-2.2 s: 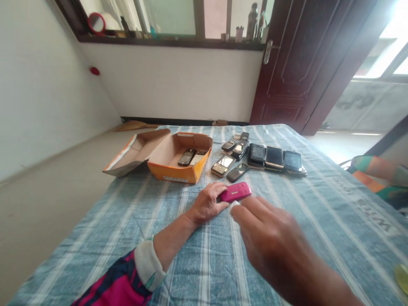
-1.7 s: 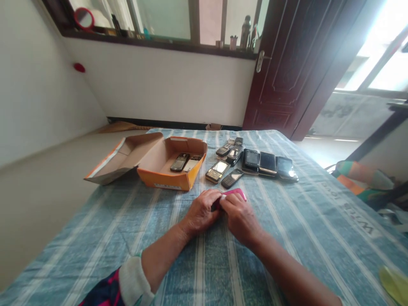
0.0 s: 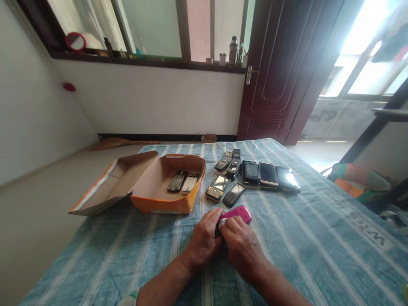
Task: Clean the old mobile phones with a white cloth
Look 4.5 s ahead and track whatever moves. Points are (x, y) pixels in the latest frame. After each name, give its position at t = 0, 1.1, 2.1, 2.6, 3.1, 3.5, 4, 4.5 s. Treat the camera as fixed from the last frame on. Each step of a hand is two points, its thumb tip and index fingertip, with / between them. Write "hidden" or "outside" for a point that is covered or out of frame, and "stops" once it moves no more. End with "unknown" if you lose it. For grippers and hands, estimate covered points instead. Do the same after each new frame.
white cloth: (223, 223) (244, 218) (244, 216) (232, 223) (228, 225) (233, 220) (233, 221) (236, 218)
right hand: (226, 231)/(222, 238) (248, 224)/(242, 229) (247, 221)/(241, 226) (235, 231)/(230, 237) (232, 235)/(226, 239) (237, 229)/(233, 235) (238, 229)/(232, 234) (240, 225)/(235, 232)

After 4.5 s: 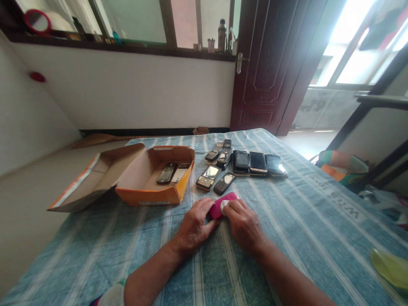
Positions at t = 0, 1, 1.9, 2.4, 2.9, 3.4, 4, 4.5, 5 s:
white cloth: (224, 206) (226, 204) (218, 211) (226, 203) (226, 204) (217, 211) (216, 212) (226, 204) (223, 207)
right hand: (228, 212)/(224, 219) (232, 211)/(225, 219) (221, 218)/(217, 224) (231, 210)/(225, 217) (230, 210)/(225, 217) (219, 219)/(215, 223) (219, 219)/(215, 224) (229, 210)/(226, 216) (227, 213)/(222, 219)

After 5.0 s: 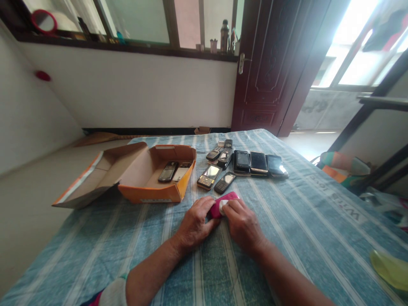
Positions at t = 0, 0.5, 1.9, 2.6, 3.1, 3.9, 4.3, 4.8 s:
white cloth: (223, 206) (233, 199) (220, 208) (221, 206) (218, 207) (224, 201) (218, 204) (217, 204)
right hand: (227, 212)/(222, 218) (237, 204)/(232, 209) (223, 214)/(220, 220) (226, 213)/(222, 219) (224, 211)/(219, 218) (227, 205)/(224, 211) (220, 211)/(219, 217) (220, 211)/(218, 218)

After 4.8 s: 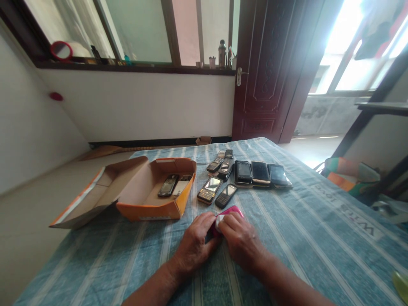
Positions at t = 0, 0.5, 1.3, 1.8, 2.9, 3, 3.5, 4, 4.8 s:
pink mobile phone: (228, 213) (219, 225) (228, 211) (219, 221) (219, 224) (229, 214) (222, 223) (228, 214) (221, 223)
white cloth: (219, 221) (225, 215) (217, 216) (226, 209) (225, 213) (219, 220) (230, 212) (218, 220) (229, 212)
right hand: (222, 229)/(221, 236) (228, 221)/(226, 227) (216, 227)/(215, 228) (229, 217)/(228, 220) (228, 222)/(226, 227) (222, 229)/(220, 234) (233, 217)/(231, 221) (223, 228)/(221, 233) (234, 217)/(230, 223)

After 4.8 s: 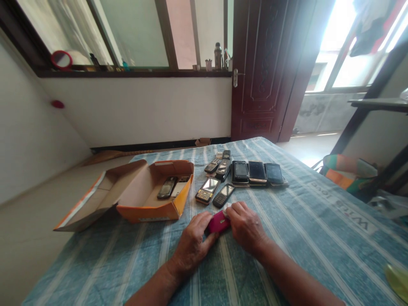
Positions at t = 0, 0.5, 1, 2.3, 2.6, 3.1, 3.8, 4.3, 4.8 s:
pink mobile phone: (219, 223) (215, 224) (216, 229) (219, 235) (224, 229) (228, 226) (230, 225) (230, 226) (225, 227)
white cloth: (226, 212) (219, 217) hidden hidden (228, 212) (237, 209) (246, 217) (250, 222) (242, 221)
left hand: (216, 231)/(216, 218) (214, 231)/(213, 210) (216, 235)/(216, 212) (217, 237)/(220, 217) (216, 236)/(220, 218) (215, 235)/(221, 221) (215, 235)/(222, 221) (216, 235)/(222, 221) (228, 245)/(218, 216)
right hand: (231, 216)/(228, 222) (224, 224)/(221, 230) (221, 224)/(218, 232) (223, 225)/(221, 234) (232, 215)/(231, 225) (239, 207)/(237, 215) (245, 218)/(234, 215) (243, 223)/(233, 214) (233, 218)/(227, 214)

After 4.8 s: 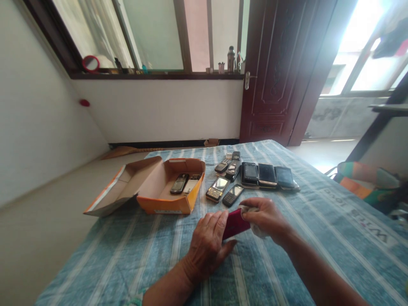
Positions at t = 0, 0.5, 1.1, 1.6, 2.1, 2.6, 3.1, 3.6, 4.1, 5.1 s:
pink mobile phone: (235, 224) (227, 228) (218, 220) (217, 220) (217, 217) (216, 219) (216, 219) (215, 217) (215, 218) (222, 229)
white cloth: (252, 218) (235, 218) (229, 215) (225, 213) (231, 209) (225, 214) stops
left hand: (238, 240)/(228, 213) (227, 231)/(228, 209) (223, 222)/(216, 203) (224, 223)/(219, 206) (224, 223)/(214, 203) (224, 223)/(216, 204) (223, 223)/(218, 206) (222, 222)/(217, 206) (222, 223)/(217, 205) (225, 230)/(227, 213)
right hand: (243, 216)/(237, 211) (232, 221)/(226, 222) (232, 219)/(228, 228) (229, 221)/(223, 225) (235, 215)/(226, 215) (231, 222)/(222, 223) (232, 223)/(222, 222) (231, 224)/(223, 226) (231, 224)/(222, 225) (231, 223)/(228, 233)

